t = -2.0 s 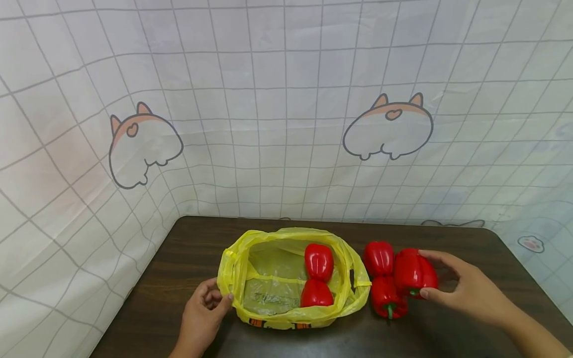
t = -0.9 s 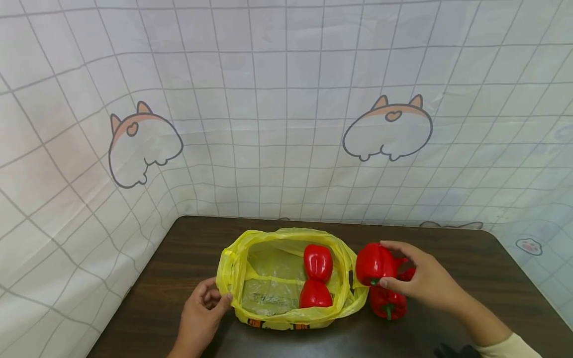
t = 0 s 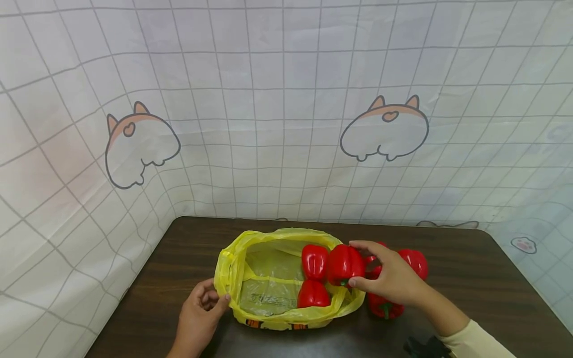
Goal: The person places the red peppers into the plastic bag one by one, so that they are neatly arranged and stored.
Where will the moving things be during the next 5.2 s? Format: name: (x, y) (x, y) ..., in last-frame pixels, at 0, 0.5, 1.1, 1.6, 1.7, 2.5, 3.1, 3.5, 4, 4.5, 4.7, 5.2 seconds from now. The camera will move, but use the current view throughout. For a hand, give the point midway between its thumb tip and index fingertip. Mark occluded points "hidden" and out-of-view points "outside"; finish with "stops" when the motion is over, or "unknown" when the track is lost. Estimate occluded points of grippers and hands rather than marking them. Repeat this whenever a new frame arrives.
red bell pepper: (346, 266) (334, 266) (319, 269) (309, 273) (308, 274) (292, 279) (285, 284) (282, 290) (281, 295) stops
right hand: (346, 259) (336, 260) (322, 264) (312, 266) (309, 265) (293, 271) (286, 276) (281, 281) (281, 288) (286, 286) (292, 284) (313, 278)

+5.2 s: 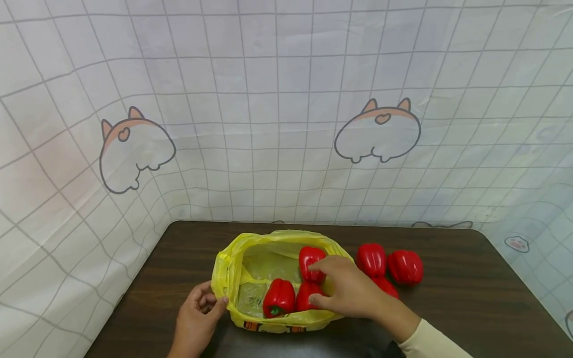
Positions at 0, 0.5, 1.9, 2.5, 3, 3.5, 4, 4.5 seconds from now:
right hand: (309, 280) (330, 269) (387, 256) (396, 259) (399, 261) stops

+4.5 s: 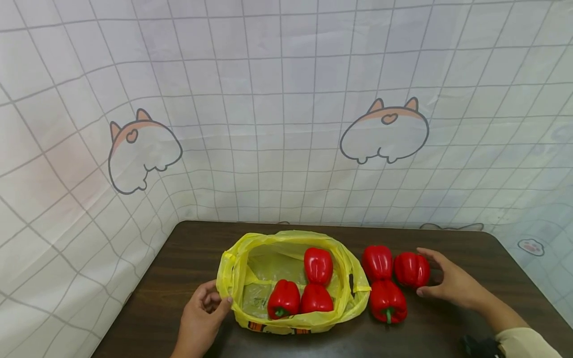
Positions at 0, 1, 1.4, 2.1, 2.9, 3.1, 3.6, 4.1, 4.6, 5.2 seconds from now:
red bell pepper: (412, 270) (415, 260) (410, 253) (385, 247) (356, 247) (351, 246) (340, 248) (331, 249) (323, 251) (313, 255)
right hand: (411, 265) (414, 256) (408, 250) (386, 245) (359, 245) (354, 245) (341, 247) (333, 247) (325, 248) (314, 251)

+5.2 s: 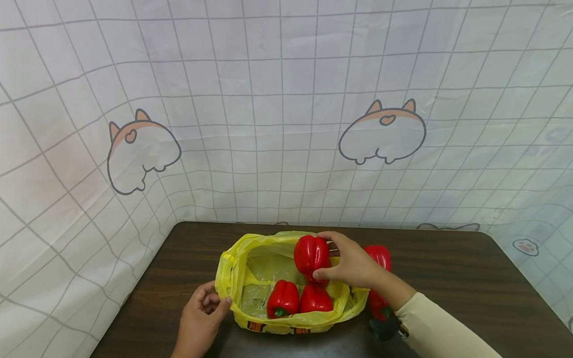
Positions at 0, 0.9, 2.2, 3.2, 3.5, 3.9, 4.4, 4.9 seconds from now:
red bell pepper: (312, 256) (299, 259) (291, 260) (292, 264) stops
right hand: (313, 251) (300, 254) (292, 256) (294, 261) (295, 260) (297, 257) (310, 254) (334, 256)

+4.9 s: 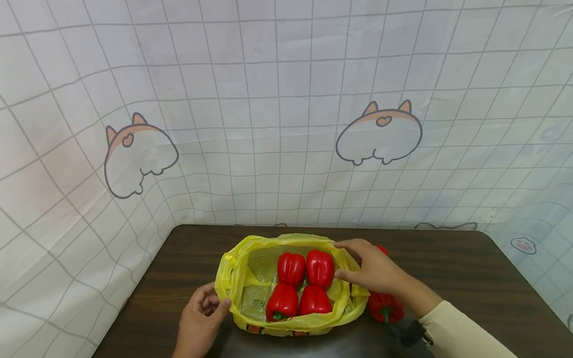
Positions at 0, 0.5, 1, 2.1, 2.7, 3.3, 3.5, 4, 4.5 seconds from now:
red bell pepper: (385, 306) (385, 306) (385, 306) (381, 296) (382, 303) (388, 309) (388, 309) (385, 295) (377, 281)
right hand: (332, 257) (353, 262) (371, 273) (383, 290) (384, 293) (385, 296) (385, 297) (386, 283) (376, 267)

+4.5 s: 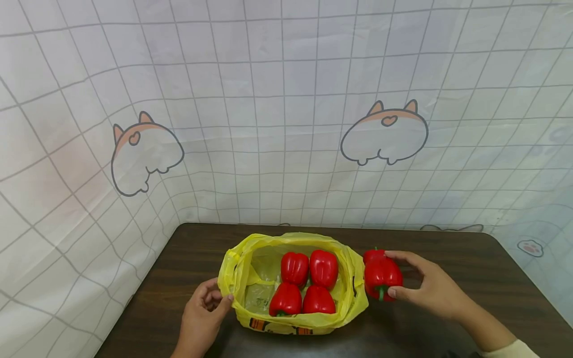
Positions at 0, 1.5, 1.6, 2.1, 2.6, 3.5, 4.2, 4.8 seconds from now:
red bell pepper: (383, 278) (330, 259) (327, 259) (310, 260) (292, 267) (270, 276) (262, 281) (257, 286)
right hand: (380, 267) (332, 250) (328, 250) (312, 254) (295, 258) (273, 266) (264, 274) (258, 278)

